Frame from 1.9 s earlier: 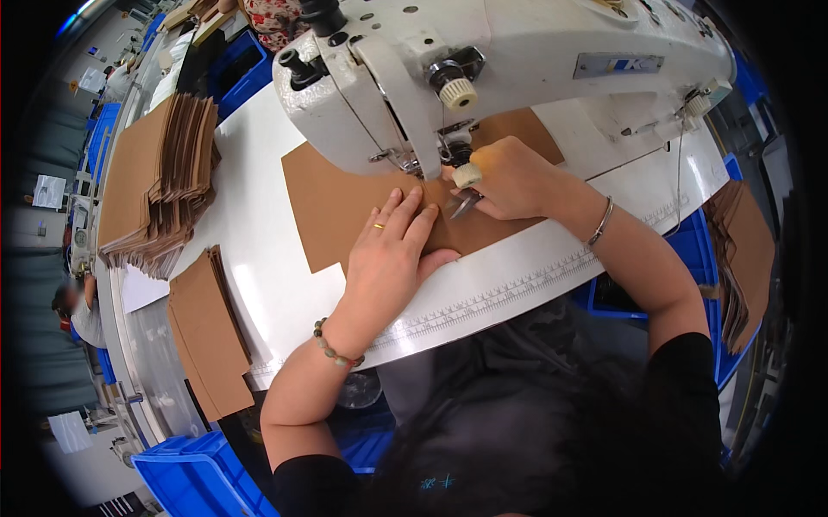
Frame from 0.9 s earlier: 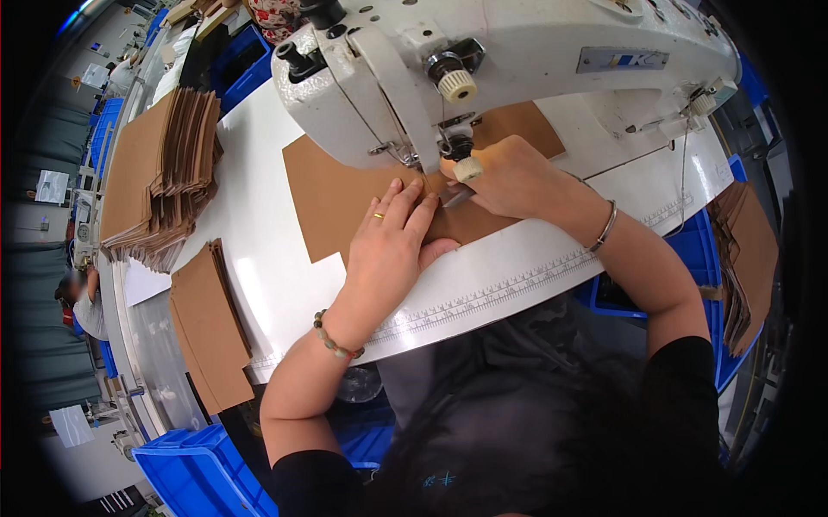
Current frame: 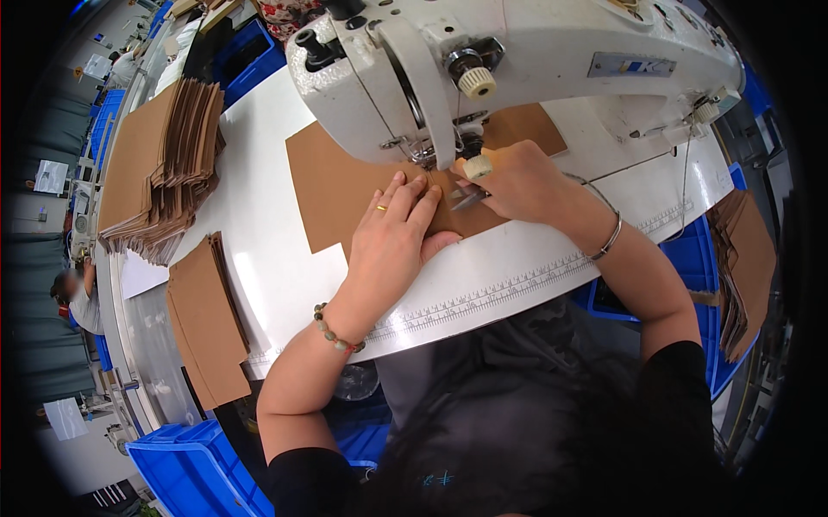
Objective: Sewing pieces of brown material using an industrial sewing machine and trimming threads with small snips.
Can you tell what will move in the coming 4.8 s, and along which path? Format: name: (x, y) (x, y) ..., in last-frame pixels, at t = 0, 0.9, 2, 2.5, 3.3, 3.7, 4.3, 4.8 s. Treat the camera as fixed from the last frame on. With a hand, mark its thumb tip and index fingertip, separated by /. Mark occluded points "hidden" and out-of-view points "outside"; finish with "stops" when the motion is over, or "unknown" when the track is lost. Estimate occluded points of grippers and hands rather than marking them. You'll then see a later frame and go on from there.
small red-handled thread snips: (470, 196) (490, 192) (402, 272) (405, 269) (478, 253) (490, 274) (552, 248) (542, 250)
notched brown fabric panel: (432, 180) (388, 259) (401, 256) (401, 253) (417, 235) (426, 237) (171, 345) (209, 323)
left hand: (450, 238)/(433, 188) (409, 349)/(387, 308) (369, 264)/(363, 245) (367, 264)/(360, 249) (316, 386)/(308, 391) (328, 383)/(341, 371) (133, 403)/(131, 388) (179, 390)/(170, 397)
right hand: (468, 187)/(453, 170) (485, 205)/(483, 178) (416, 279)/(420, 266) (417, 274)/(418, 262) (469, 275)/(455, 218) (479, 296)/(468, 232) (526, 268)/(523, 225) (518, 265)/(518, 225)

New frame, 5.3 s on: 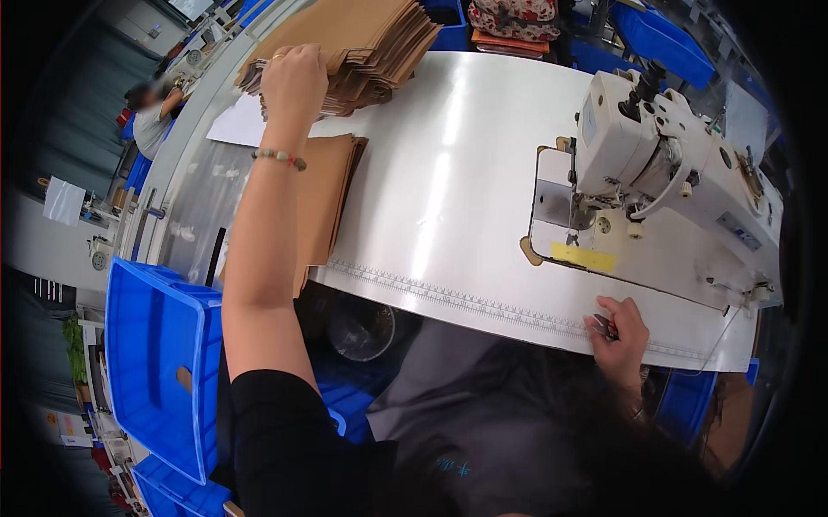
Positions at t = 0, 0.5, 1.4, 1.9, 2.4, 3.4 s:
small red-handled thread snips: (607, 328) (603, 334) (570, 298) (667, 301) hidden hidden
notched brown fabric panel: (334, 26) (345, 17) (502, 221) (563, 232) (566, 217) (558, 218)
left hand: (324, 51)/(320, 50) (307, 41)/(305, 41) (479, 313)/(488, 264) (543, 299)/(558, 235) (559, 293)/(572, 234) (563, 288)/(572, 232)
right hand: (588, 325)/(602, 303) (591, 332)/(601, 308) (584, 288)/(582, 273) (678, 291)/(673, 266) unknown

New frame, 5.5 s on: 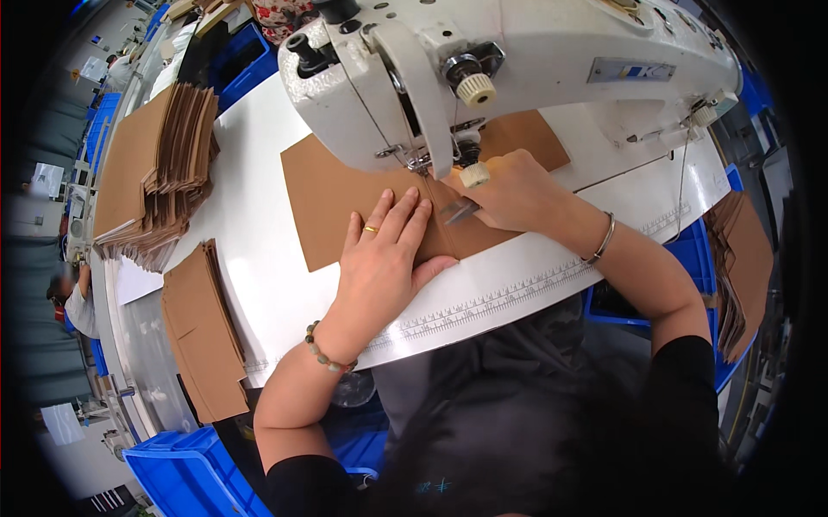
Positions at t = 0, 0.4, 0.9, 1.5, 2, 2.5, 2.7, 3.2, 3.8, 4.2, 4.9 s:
small red-handled thread snips: (462, 209) (467, 202) (461, 201) (461, 197) (471, 200) (472, 200) (472, 200) (473, 198) (506, 191) (461, 263) (411, 295)
notched brown fabric panel: (427, 194) (427, 194) (427, 193) (429, 190) (426, 187) (424, 185) (424, 184) (425, 179) (383, 239) (365, 305) (369, 301)
right hand: (469, 198)/(466, 187) (474, 198)/(455, 183) (470, 195)/(467, 179) (471, 193)/(462, 175) (470, 197)/(482, 177) (471, 196)/(481, 176) (471, 198)/(482, 179) (467, 200)/(479, 188) (490, 198)/(485, 186) (470, 276)/(460, 254) (421, 305)/(420, 289)

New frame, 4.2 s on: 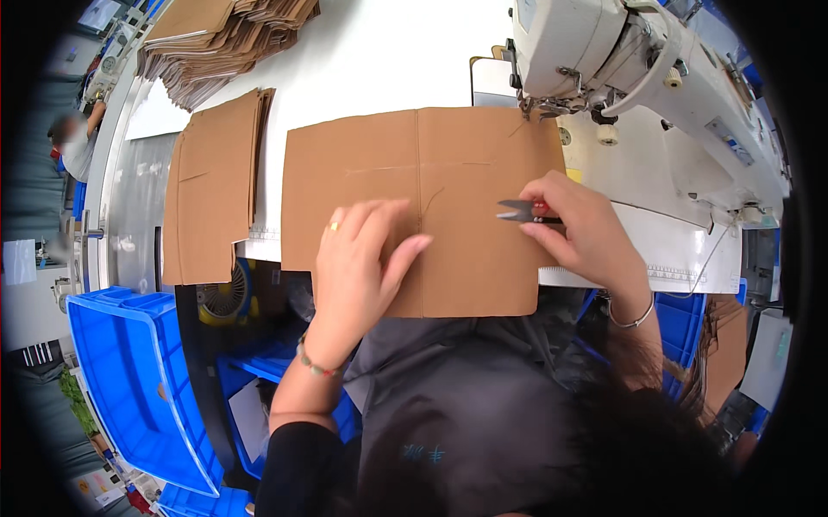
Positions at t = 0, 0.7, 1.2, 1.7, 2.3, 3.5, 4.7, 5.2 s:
small red-handled thread snips: (530, 211) (468, 220) (453, 218) (439, 220) (524, 202) (534, 241) (566, 231) (560, 233)
notched brown fabric panel: (420, 209) (421, 209) (418, 210) (418, 209) (417, 210) (394, 201) (185, 199) (159, 213)
left hand: (418, 242)/(402, 208) (421, 202)/(414, 192) (421, 206)/(406, 205) (422, 204)/(406, 204) (302, 294)/(292, 291) (302, 220)/(297, 191) (251, 163)/(233, 154) (192, 152)/(197, 156)
right hand: (532, 227)/(534, 202) (473, 234)/(480, 218) (460, 232)/(468, 218) (451, 230)/(460, 220) (509, 210)/(519, 184) (521, 240)/(527, 200) (551, 234)/(556, 211) (550, 236)/(553, 212)

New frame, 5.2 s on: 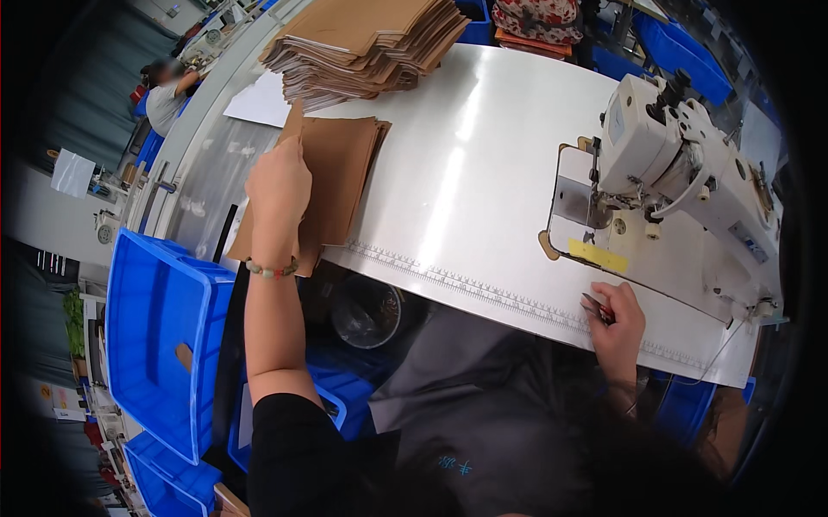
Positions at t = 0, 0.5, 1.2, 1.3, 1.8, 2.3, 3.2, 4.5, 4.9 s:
small red-handled thread snips: (599, 309) (595, 310) (587, 316) (586, 317) (586, 319) (582, 324) (631, 298) hidden hidden
notched brown fabric panel: (274, 194) (303, 190) (333, 185) stops
notched brown fabric panel: (356, 17) (356, 17) (362, 8) (363, 8) (374, 3) (450, 53) (558, 225) (567, 203) (570, 203)
left hand: (304, 153)/(306, 158) (373, 189)/(336, 160) (364, 34)/(354, 36) (364, 36)/(352, 42) (350, 26)/(344, 27) (445, 137)/(448, 135) (501, 296)/(519, 239) (567, 283)/(582, 236) (572, 283)/(586, 237)
right hand: (590, 310)/(597, 289) (591, 311)/(595, 289) (582, 307)/(589, 295) (580, 308)/(588, 297) (579, 309)/(588, 299) (576, 315)/(585, 298) (636, 300)/(638, 283) unknown

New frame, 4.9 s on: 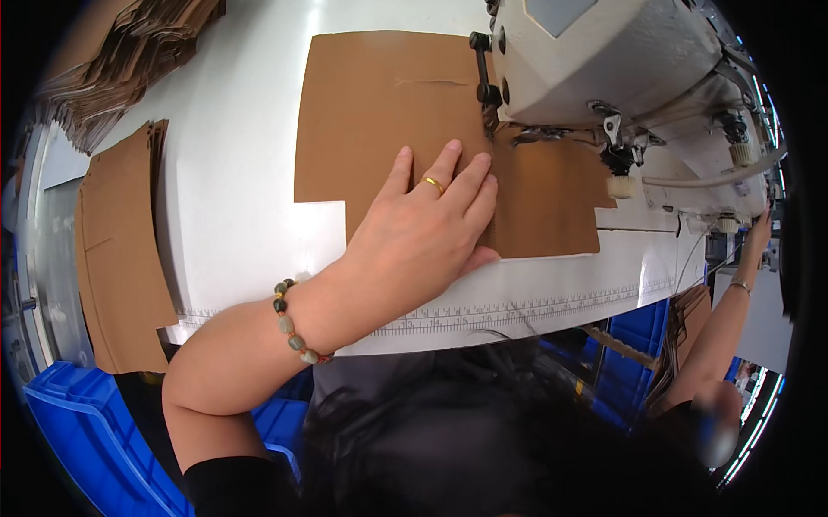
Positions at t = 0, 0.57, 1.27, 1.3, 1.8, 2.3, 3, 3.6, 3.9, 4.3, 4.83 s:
small red-handled thread snips: hidden hidden (735, 240) (736, 240) (525, 209) (497, 197) (514, 197) (515, 194) (514, 190) (513, 186) (520, 186)
notched brown fabric panel: (450, 142) (453, 147) (457, 144) (457, 143) (481, 161) (473, 160) (471, 162) (474, 159) (474, 157) stops
left hand: (480, 249)/(485, 181) (487, 247)/(491, 180) (477, 249)/(483, 180) (476, 249)/(482, 179) (470, 250)/(472, 173) (468, 250)/(470, 172) (463, 254)/(471, 176) (466, 251)/(471, 173) (466, 248)/(471, 169) (467, 244)/(472, 165) (469, 239)/(474, 162)
right hand: (767, 203)/(763, 207) (767, 212)/(757, 213) (752, 235)/(744, 227) (754, 245)/(747, 233) (525, 188)/(521, 165) (494, 187)/(501, 165) (514, 197)/(526, 186) (515, 195)/(524, 182) (514, 193)/(516, 166) (513, 191)/(513, 160) (518, 190)/(530, 172)

